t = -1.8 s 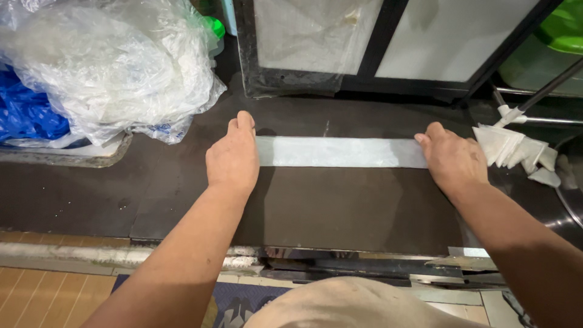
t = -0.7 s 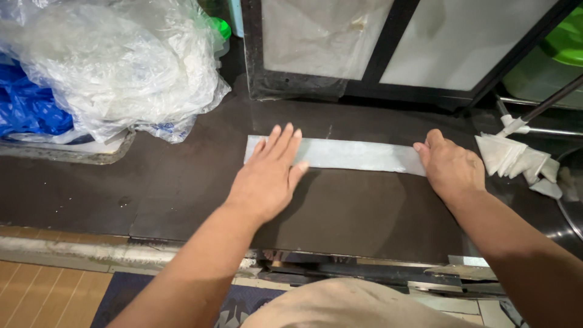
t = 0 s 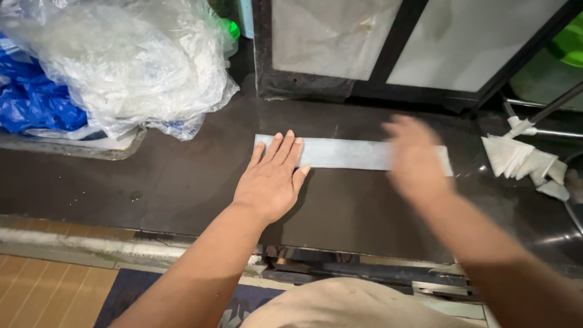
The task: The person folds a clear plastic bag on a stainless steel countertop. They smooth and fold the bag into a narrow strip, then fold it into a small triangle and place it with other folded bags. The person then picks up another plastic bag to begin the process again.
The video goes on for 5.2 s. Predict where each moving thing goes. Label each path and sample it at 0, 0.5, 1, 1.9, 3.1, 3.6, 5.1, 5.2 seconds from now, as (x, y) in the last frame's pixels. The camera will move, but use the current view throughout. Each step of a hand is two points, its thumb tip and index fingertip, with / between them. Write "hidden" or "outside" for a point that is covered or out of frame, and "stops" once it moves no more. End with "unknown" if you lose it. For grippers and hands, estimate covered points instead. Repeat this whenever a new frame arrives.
left hand: (305, 169)/(297, 141) (299, 171)/(297, 140) (300, 169)/(301, 139) (303, 166)/(306, 141) (385, 185)/(388, 157) (378, 169)/(374, 138) (289, 162)/(287, 138) (289, 161)/(287, 137)
right hand: (397, 146)/(391, 125) (303, 175)/(307, 143) (338, 170)/(351, 139) (383, 170)/(388, 145) (411, 174)/(416, 148) (414, 174)/(428, 145) (309, 178)/(312, 144) (308, 178)/(312, 145)

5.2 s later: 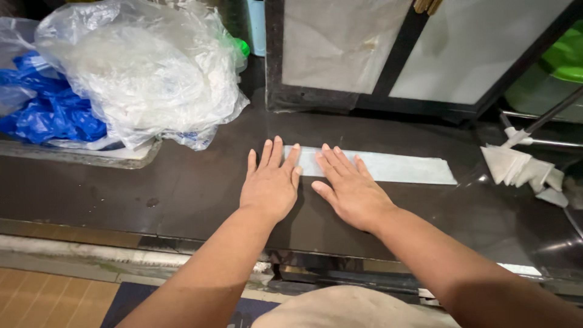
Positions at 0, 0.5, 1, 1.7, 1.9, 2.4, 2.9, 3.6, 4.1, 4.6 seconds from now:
left hand: (297, 170)/(294, 147) (266, 154)/(257, 142) (276, 151)/(276, 147) (282, 160)/(266, 164) (281, 152)/(279, 152) (269, 158)/(258, 143) (271, 161)/(258, 140) (272, 159)/(250, 126) (270, 168)/(269, 125) (267, 172)/(262, 131)

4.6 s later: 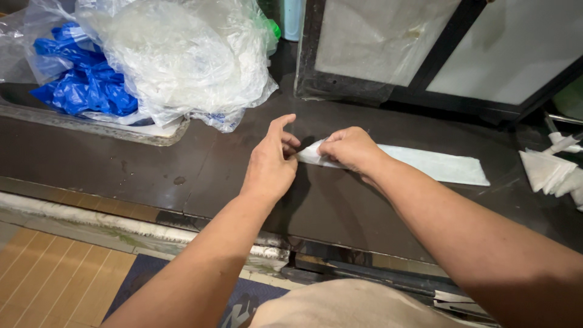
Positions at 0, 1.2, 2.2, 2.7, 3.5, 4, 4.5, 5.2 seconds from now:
left hand: (293, 160)/(291, 117) (282, 145)/(283, 114) (281, 152)/(285, 125) (288, 151)/(294, 130) (289, 154)/(293, 131) (288, 159)/(302, 138) (278, 163)/(295, 160) (301, 170)/(312, 163)
right hand: (320, 151)/(322, 154) (335, 165)/(308, 155) (350, 155)/(327, 137) (335, 153)/(330, 148) (326, 167)/(312, 156) (327, 169)/(316, 159) (328, 173)/(317, 161) (348, 169)/(315, 148)

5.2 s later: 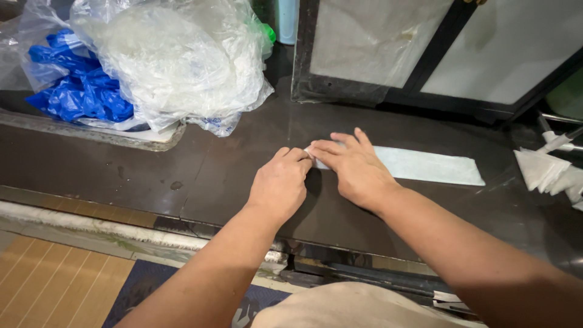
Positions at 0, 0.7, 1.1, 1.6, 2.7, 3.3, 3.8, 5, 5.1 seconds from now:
folded white plastic bag strip: (390, 161) (390, 163) (391, 162) (393, 161) (398, 162) stops
left hand: (299, 174)/(310, 166) (288, 152)/(293, 145) (301, 160)/(283, 153) (309, 153)/(299, 138) (317, 162)/(309, 136) (329, 165)/(318, 138) (314, 159)/(329, 150) (312, 166)/(329, 156) (315, 167)/(328, 156)
right hand: (346, 172)/(313, 151) (345, 172)/(318, 159) (351, 176)/(319, 160) (358, 175)/(323, 161) (320, 146)/(327, 159) (332, 156)/(335, 162) (341, 161)/(345, 164) (347, 168)/(346, 159) (344, 169)/(339, 161)

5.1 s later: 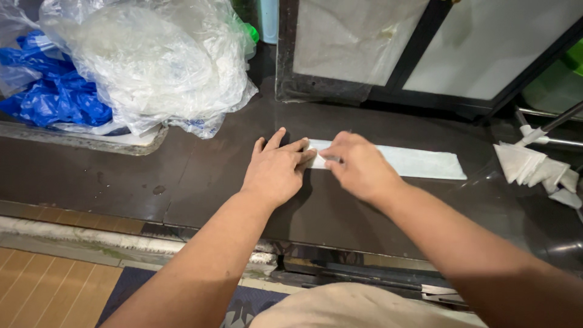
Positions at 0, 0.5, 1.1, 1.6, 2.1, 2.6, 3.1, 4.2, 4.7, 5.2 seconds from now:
folded white plastic bag strip: (386, 159) (386, 158) (389, 159) (395, 162) (398, 163) (396, 162) (394, 161) (388, 159) (373, 171) (384, 176)
left hand: (301, 165)/(314, 154) (304, 155)/(293, 136) (312, 145)/(301, 131) (307, 150)/(318, 131) (313, 159)/(322, 152) (315, 171)/(325, 162) (313, 171)/(328, 153) (322, 150)/(321, 140) (304, 160)/(302, 146) (316, 163)/(306, 129)
right hand: (330, 166)/(324, 158) (326, 172)/(323, 163) (327, 164)/(326, 148) (334, 157)/(344, 144) (337, 153)/(350, 147) (337, 158)/(337, 140) (341, 163)/(334, 150) (347, 170)/(330, 154) (331, 179)/(315, 163) (338, 174)/(324, 163)

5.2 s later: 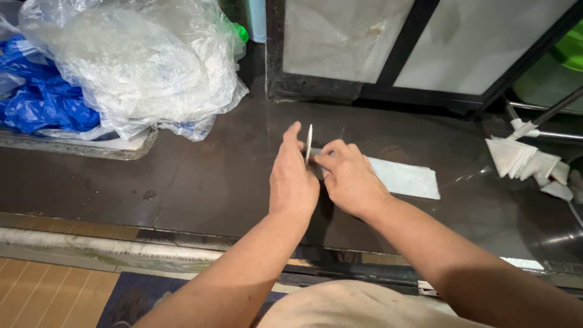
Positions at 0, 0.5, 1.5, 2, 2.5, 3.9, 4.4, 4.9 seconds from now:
left hand: (307, 162)/(296, 128) (306, 173)/(318, 154) (319, 186)/(319, 177) (311, 160)/(307, 150) (321, 163)/(318, 153) (321, 180)/(334, 172) (324, 170)/(322, 160) (314, 161)/(322, 162)
right hand: (330, 173)/(315, 162) (342, 161)/(340, 148) (346, 182)/(332, 161) (345, 185)/(333, 164) (346, 186)/(334, 163) (355, 185)/(347, 165) (349, 185)/(347, 169) (351, 191)/(343, 175)

